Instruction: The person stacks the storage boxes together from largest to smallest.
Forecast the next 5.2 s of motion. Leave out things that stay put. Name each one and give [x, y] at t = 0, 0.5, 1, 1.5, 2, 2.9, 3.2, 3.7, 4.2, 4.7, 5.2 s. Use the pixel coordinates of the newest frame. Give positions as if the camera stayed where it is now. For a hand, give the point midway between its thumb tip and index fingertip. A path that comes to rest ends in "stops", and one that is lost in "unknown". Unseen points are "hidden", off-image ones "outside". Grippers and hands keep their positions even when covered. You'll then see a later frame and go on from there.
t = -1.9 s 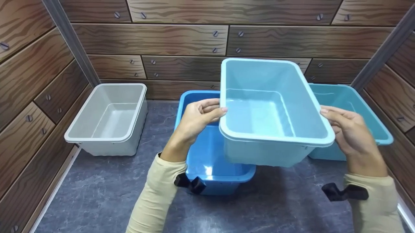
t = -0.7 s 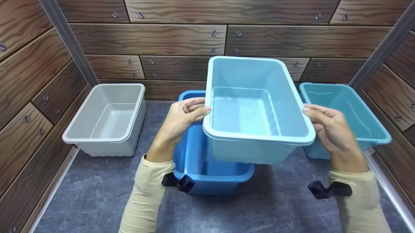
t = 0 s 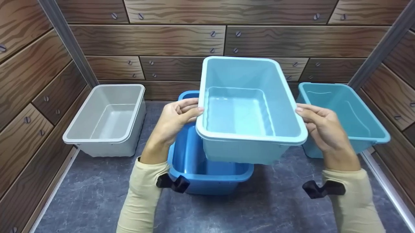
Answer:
light blue plastic box: [248, 107] [243, 109] [238, 109] [232, 108] [227, 109] [218, 112] [217, 113] [216, 117] [214, 119] [214, 121] [214, 123]
left hand: [208, 109] [204, 109] [199, 109] [193, 109] [188, 110] [182, 114] [181, 116] [180, 120] [179, 122] [180, 125] [180, 127]
right hand: [299, 112] [294, 112] [289, 112] [282, 112] [277, 112] [267, 114] [266, 115] [263, 118] [260, 120] [257, 123] [256, 126]

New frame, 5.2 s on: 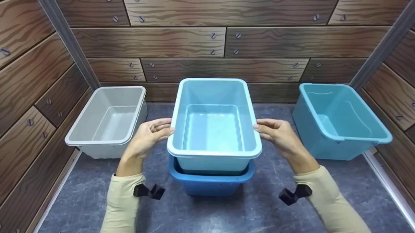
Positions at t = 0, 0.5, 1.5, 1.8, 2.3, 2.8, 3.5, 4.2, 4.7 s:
light blue plastic box: [214, 124] [213, 126] [212, 129] [212, 129] [212, 131] stops
left hand: [181, 128] [182, 130] [180, 134] [180, 134] [181, 136] [183, 136] [182, 136] [182, 139] [182, 141]
right hand: [256, 127] [257, 130] [254, 134] [253, 134] [253, 136] [253, 136] [250, 137] stops

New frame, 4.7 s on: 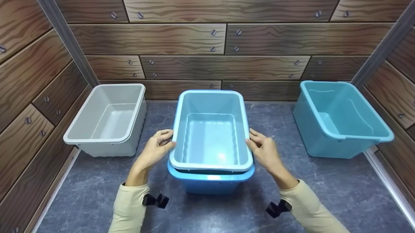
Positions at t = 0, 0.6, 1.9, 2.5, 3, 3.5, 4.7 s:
light blue plastic box: [211, 131] [211, 131] [225, 121] [230, 112] [231, 107] stops
dark blue plastic box: [211, 181] [211, 181] [226, 168] [230, 156] [231, 151] stops
left hand: [182, 139] [181, 139] [197, 130] [203, 121] [205, 116] [205, 116] [186, 127]
right hand: [251, 139] [253, 137] [266, 129] [269, 120] [270, 115] [270, 115] [273, 119]

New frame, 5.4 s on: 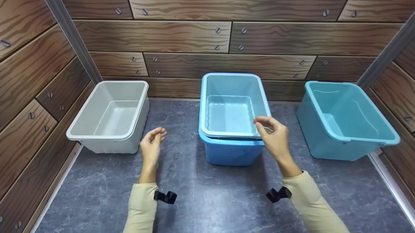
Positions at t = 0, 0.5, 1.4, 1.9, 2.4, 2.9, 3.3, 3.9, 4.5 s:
light grey plastic box: [112, 116] [112, 116] [112, 116] [112, 116] [112, 116] [112, 117] [113, 117] [116, 118] [124, 119]
left hand: [169, 134] [153, 140] [121, 149] [104, 147] [106, 143] [113, 138] [118, 137] [122, 138] [125, 142]
right hand: [261, 124] [243, 130] [218, 146] [208, 157] [204, 164] [206, 164] [206, 164] [202, 164] [202, 165]

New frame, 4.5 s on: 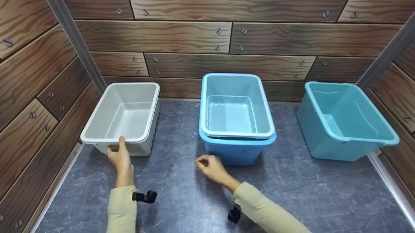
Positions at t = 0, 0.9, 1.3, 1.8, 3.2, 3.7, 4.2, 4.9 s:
light grey plastic box: [124, 119] [124, 119] [125, 119] [129, 119] [140, 122] [140, 122] [142, 123] [149, 124]
left hand: [126, 141] [102, 141] [102, 141] [108, 142] [117, 145] [115, 143] [118, 144] [123, 146]
right hand: [203, 165] [205, 164] [202, 163] [198, 162] [189, 162] [185, 159] [186, 156] [184, 148]

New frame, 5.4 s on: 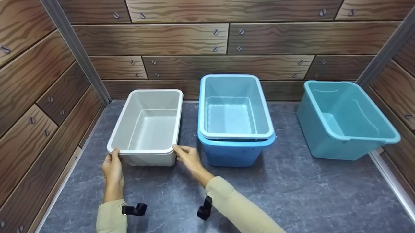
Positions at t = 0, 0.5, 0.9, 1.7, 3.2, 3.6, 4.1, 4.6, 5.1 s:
right hand: [182, 148] [185, 150] [188, 151] [189, 145] stops

